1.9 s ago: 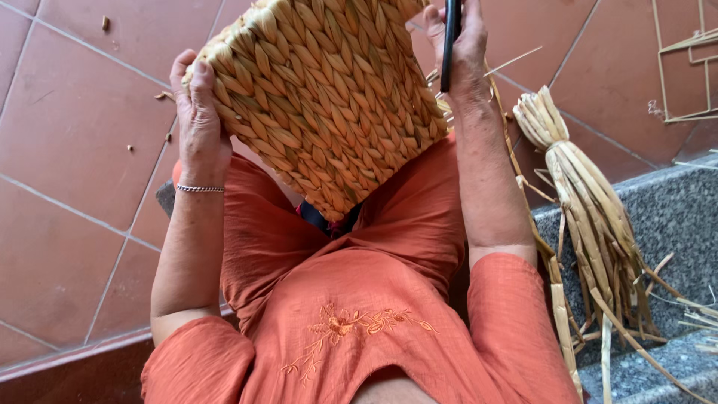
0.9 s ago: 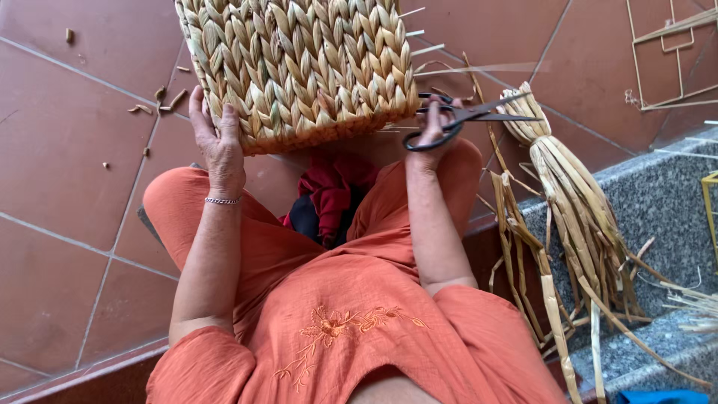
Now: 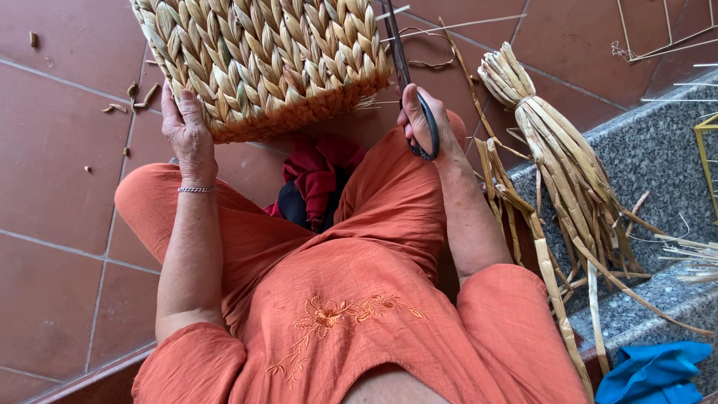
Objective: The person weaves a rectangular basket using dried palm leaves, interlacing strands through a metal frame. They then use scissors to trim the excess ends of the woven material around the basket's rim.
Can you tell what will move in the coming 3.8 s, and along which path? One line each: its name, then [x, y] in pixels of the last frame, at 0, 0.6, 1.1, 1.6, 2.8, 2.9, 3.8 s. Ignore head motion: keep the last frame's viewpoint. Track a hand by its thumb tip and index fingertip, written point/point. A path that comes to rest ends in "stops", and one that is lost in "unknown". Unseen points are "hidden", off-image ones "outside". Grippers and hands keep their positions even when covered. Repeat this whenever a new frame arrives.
woven rectangular basket: [267, 58] [263, 53] [257, 47] [261, 44] [256, 33] [255, 33] [257, 27]
black metal scissors: [407, 88] [408, 74] [410, 64] [405, 35] [396, 0] stops
right hand: [412, 93]/[396, 101] [401, 77]/[400, 90] [408, 71]/[398, 65] [397, 27]/[393, 42] outside/[387, 12] outside/[382, 3] outside/[389, 6]

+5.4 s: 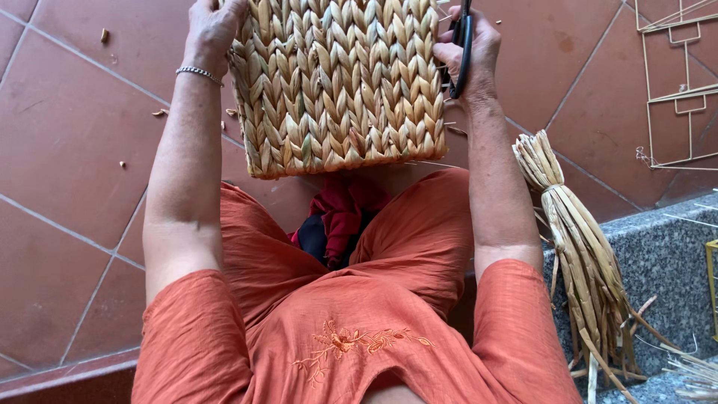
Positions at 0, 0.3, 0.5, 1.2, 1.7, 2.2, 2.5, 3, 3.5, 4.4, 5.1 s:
woven rectangular basket: [337, 84] [340, 89] [327, 94] [305, 135] stops
black metal scissors: [462, 45] [475, 56] [459, 87] [427, 203] [388, 221] [392, 219] [392, 216] [391, 216] [428, 205] [416, 190] [416, 168]
right hand: [440, 48]/[452, 16] [455, 50]/[468, 17] [437, 92]/[453, 67] [430, 212]/[408, 197] [412, 230]/[372, 229] [423, 221]/[373, 227] [424, 215]/[373, 223] [411, 222]/[376, 230] [421, 206]/[420, 212] [412, 202]/[406, 189] [407, 180]/[412, 161]

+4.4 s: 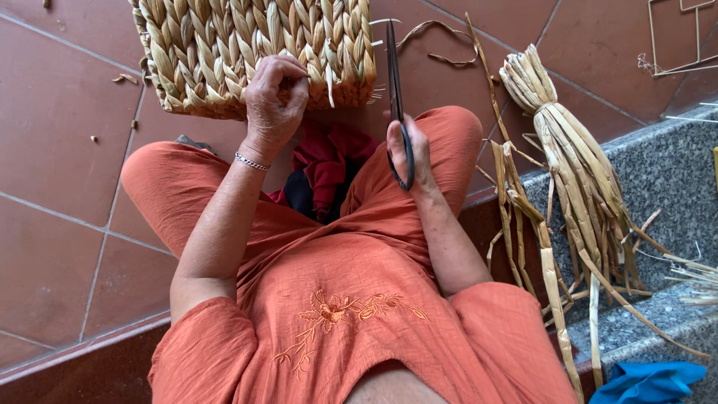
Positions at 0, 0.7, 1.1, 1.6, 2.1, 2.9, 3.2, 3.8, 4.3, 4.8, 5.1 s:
black metal scissors: [397, 112] [394, 86] [400, 86] [409, 85] [404, 81] [393, 31] [397, 36] [395, 132] [386, 140] [383, 136] [372, 140]
left hand: [301, 77]/[298, 76] [303, 78]/[300, 78] [304, 81]/[301, 79] [307, 82]/[303, 82] [308, 85]/[304, 83] [305, 85]/[302, 83] [304, 84]/[300, 82] [329, 44]/[327, 40] [343, 45]/[339, 44] [346, 49]/[342, 46] [346, 50]/[341, 48]
right hand: [394, 125]/[387, 114] [384, 99]/[390, 80] [390, 98]/[392, 86] [397, 98]/[405, 81] [386, 99]/[405, 75] [378, 55]/[404, 13] [383, 50]/[404, 26] [427, 133]/[377, 137] [425, 136]/[365, 150] [423, 128]/[362, 147] [400, 135]/[350, 152]

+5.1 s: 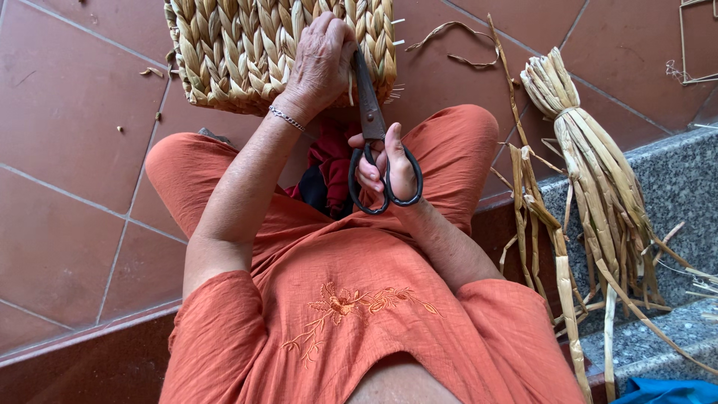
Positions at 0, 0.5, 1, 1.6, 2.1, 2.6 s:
black metal scissors: [375, 130] [374, 130] [390, 140] [368, 126] [365, 120] [401, 86]
left hand: [352, 43]/[347, 40] [339, 29]/[335, 33] [331, 99]/[329, 76] [328, 72]/[324, 67] [320, 114]/[321, 108] [175, 48]/[148, 30]
right hand: [402, 126]/[353, 142] [402, 130]/[355, 144] [419, 146]/[369, 150] [403, 122]/[346, 141] [391, 123]/[349, 134] [389, 103]/[384, 86]

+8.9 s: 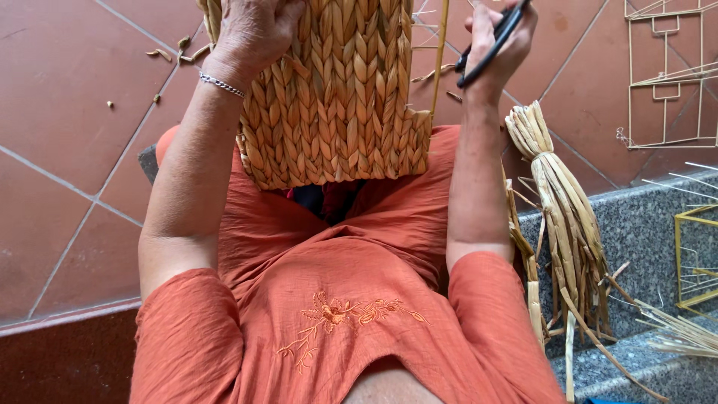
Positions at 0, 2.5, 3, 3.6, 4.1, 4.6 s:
woven rectangular basket: [334, 90] [322, 87] [319, 85] [316, 83] [306, 44] [313, 64]
black metal scissors: [496, 39] [325, 85] [485, 90] [441, 72] [431, 48] [446, 137]
left hand: [298, 2]/outside outside unknown
right hand: [482, 7]/outside [354, 69]/[309, 100] [448, 93]/[470, 81] [421, 96]/[433, 70] [417, 70]/[434, 44] [421, 156]/[427, 135]

